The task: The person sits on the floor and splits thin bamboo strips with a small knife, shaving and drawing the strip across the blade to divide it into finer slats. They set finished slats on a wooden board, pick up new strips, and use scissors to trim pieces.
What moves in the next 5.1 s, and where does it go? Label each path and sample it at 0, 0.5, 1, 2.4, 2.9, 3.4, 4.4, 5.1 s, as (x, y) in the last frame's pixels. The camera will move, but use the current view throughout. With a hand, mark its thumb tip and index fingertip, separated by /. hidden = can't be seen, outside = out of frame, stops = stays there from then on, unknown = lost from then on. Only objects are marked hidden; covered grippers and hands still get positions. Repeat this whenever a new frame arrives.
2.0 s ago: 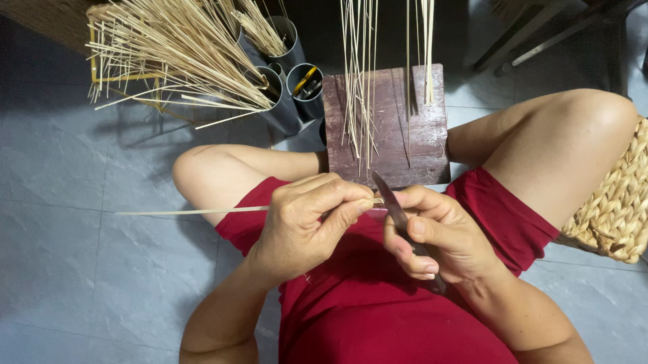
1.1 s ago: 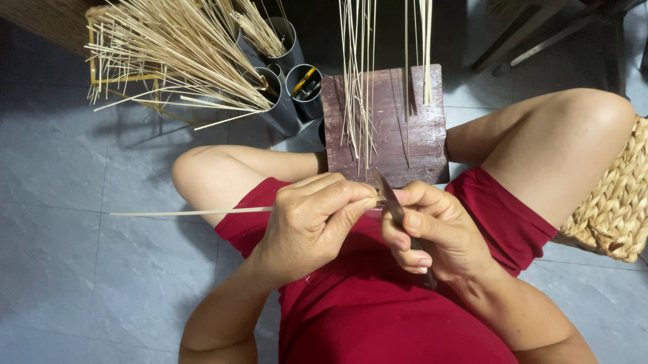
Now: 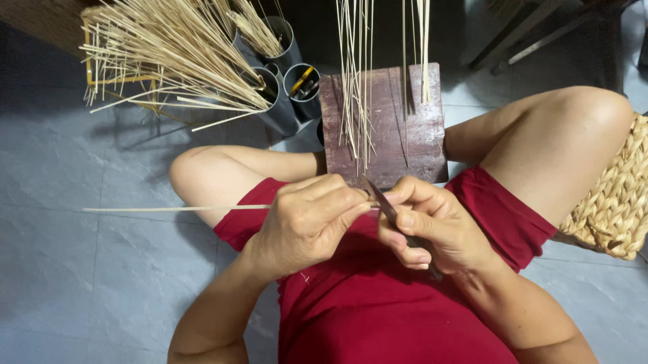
small dark-handled knife: (396, 220) (394, 219) (392, 215) hidden hidden hidden (424, 277) (458, 180)
thin bamboo strip: (238, 207) (257, 199) (252, 204) (259, 219) (252, 228) (234, 240) (376, 277) (333, 196)
left hand: (367, 206)/(362, 200) (371, 214)/(370, 208) (360, 209)/(361, 202) (343, 325)/(343, 330) (338, 317)/(339, 315) (339, 315)/(338, 306) (336, 268)/(332, 254) (329, 198)/(326, 189)

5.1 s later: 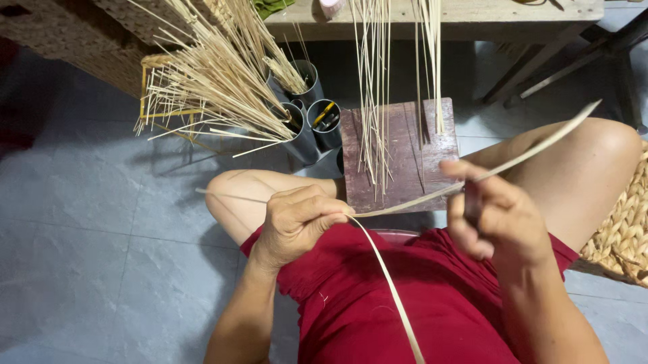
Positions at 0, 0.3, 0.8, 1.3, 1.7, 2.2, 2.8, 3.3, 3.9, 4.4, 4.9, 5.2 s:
small dark-handled knife: (472, 202) (458, 186) (439, 165) (435, 187) (436, 169) (453, 160) (426, 159) (419, 170) (427, 164) (418, 159) (409, 163) (415, 158)
thin bamboo strip: (353, 215) (380, 214) (375, 177) (397, 160) (420, 156) (399, 148) (395, 152) (402, 147) (396, 144) (394, 147) (396, 148) (390, 151)
left hand: (350, 217)/(348, 208) (358, 209)/(357, 203) (361, 179)/(360, 174) (389, 163)/(389, 158) (376, 158)/(380, 155) (390, 151)/(394, 150) (382, 154)/(386, 155) (382, 152)/(387, 151) (394, 141)/(399, 143) (385, 148)/(388, 149) stops
right hand: (478, 215)/(443, 168) (416, 228)/(393, 205) (448, 164)/(427, 150) (435, 184)/(419, 149) (445, 173)/(430, 153) (451, 156)/(436, 131) (430, 154)/(418, 140) (415, 161)/(403, 146) (416, 152)/(405, 136) (413, 150)/(401, 137) (401, 155)/(389, 144) (407, 148)/(396, 135)

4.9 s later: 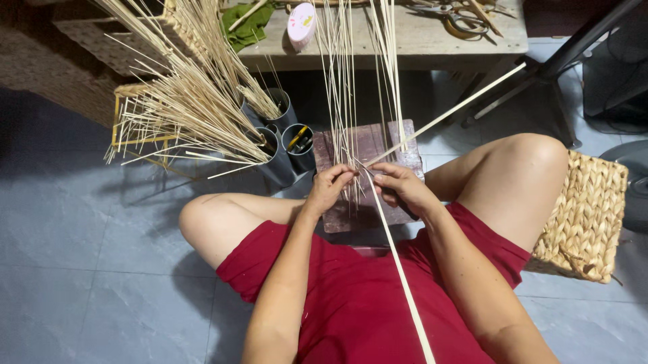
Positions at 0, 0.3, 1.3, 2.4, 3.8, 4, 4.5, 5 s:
small dark-handled knife: (379, 180) (383, 175) (375, 187) (373, 187) (365, 145) (389, 122) (374, 154) (362, 183)
thin bamboo strip: (366, 167) (361, 170) (359, 171) (356, 171) (340, 210) (341, 227) (335, 178) (351, 175)
left hand: (356, 168)/(361, 168) (358, 167)/(362, 167) (354, 167)/(359, 169) (353, 164)/(358, 168) (349, 164)/(352, 168) (351, 180)/(354, 184) (313, 130)/(326, 131) (282, 89)/(301, 94)
right hand: (370, 173)/(359, 163) (375, 166)/(365, 155) (361, 177)/(349, 163) (351, 175)/(339, 158) (360, 144)/(361, 107) (389, 118)/(395, 77) (359, 158)/(357, 170) (353, 189)/(347, 195)

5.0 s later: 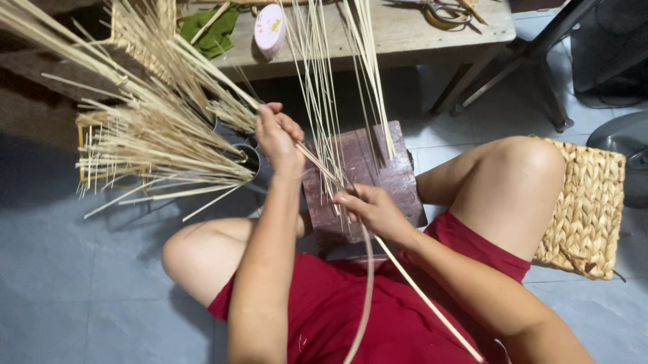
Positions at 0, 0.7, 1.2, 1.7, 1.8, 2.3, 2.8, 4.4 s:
small dark-handled knife: (351, 192) (425, 111) (427, 113) (394, 126) (390, 125) (399, 118) hidden hidden
thin bamboo strip: (339, 186) (421, 96) (418, 93) (388, 83) (385, 81) (374, 81) hidden hidden
thin bamboo strip: hidden hidden (361, 114) (340, 128) (338, 131) (336, 144) (301, 110) (85, 304)
left hand: (256, 102)/(277, 104) (345, 108)/(342, 100) (378, 142)/(377, 143) (358, 163)/(359, 155) (356, 170)/(357, 162) (352, 183)/(352, 173) (342, 167)/(342, 159) (14, 353)/(6, 336)
right hand: (343, 200)/(337, 205) (408, 101)/(402, 106) (411, 101)/(409, 107) (384, 122)/(383, 119) (382, 124)/(380, 118) (386, 118)/(387, 111) (363, 196)/(362, 202) (389, 133)/(392, 135)

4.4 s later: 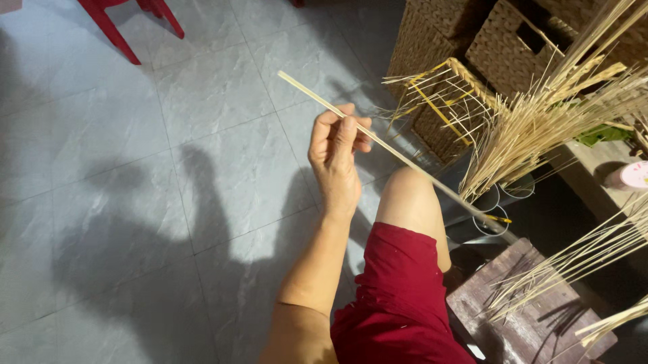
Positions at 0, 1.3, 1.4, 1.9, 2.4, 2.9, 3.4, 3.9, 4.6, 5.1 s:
small dark-handled knife: hidden (533, 359) (533, 359) (540, 362) outside outside outside outside outside outside
thin bamboo strip: (390, 150) (359, 152) (356, 152) (447, 266) (456, 289) (452, 296) (486, 311) (450, 302) (446, 284) (449, 281)
left hand: (348, 122)/(351, 110) (284, 125)/(288, 114) (338, 163)/(347, 154) (480, 283)/(500, 280) (494, 317)/(515, 319) (520, 343)/(536, 341) (471, 305)/(483, 303) (526, 338)/(548, 331) (523, 353)/(527, 349) (524, 360)/(531, 352)
right hand: (570, 330)/(561, 332) outside/(536, 344) outside/(536, 344) outside/(543, 342) outside/(545, 339) outside/(538, 348) outside outside/(546, 350) outside/(532, 359) outside

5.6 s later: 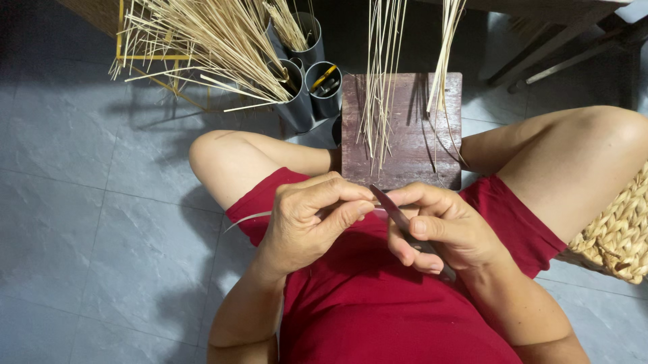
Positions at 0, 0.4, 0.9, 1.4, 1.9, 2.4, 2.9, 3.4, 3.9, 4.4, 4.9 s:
thin bamboo strip: (273, 212) (274, 212) (268, 210) (275, 220) (275, 217) (275, 214) (277, 217) (269, 232) (278, 228) (285, 212) (286, 194)
left hand: (369, 205)/(368, 196) (368, 204)/(369, 197) (366, 203)/(366, 198) (371, 207)/(370, 202) (371, 205)/(370, 199) (371, 202)/(370, 193) (372, 202)/(372, 197) (370, 204)/(371, 200) (375, 201)/(374, 196) (381, 211)/(379, 205) (379, 220)/(378, 210)
right hand: (418, 221)/(389, 201) (417, 220)/(390, 201) (412, 217)/(389, 202) (419, 219)/(392, 203) (420, 219)/(392, 203) (416, 216)/(394, 202) (413, 211)/(397, 203) (414, 210)/(396, 200) (417, 206)/(401, 202) (423, 206)/(407, 206) (418, 210)/(399, 214)

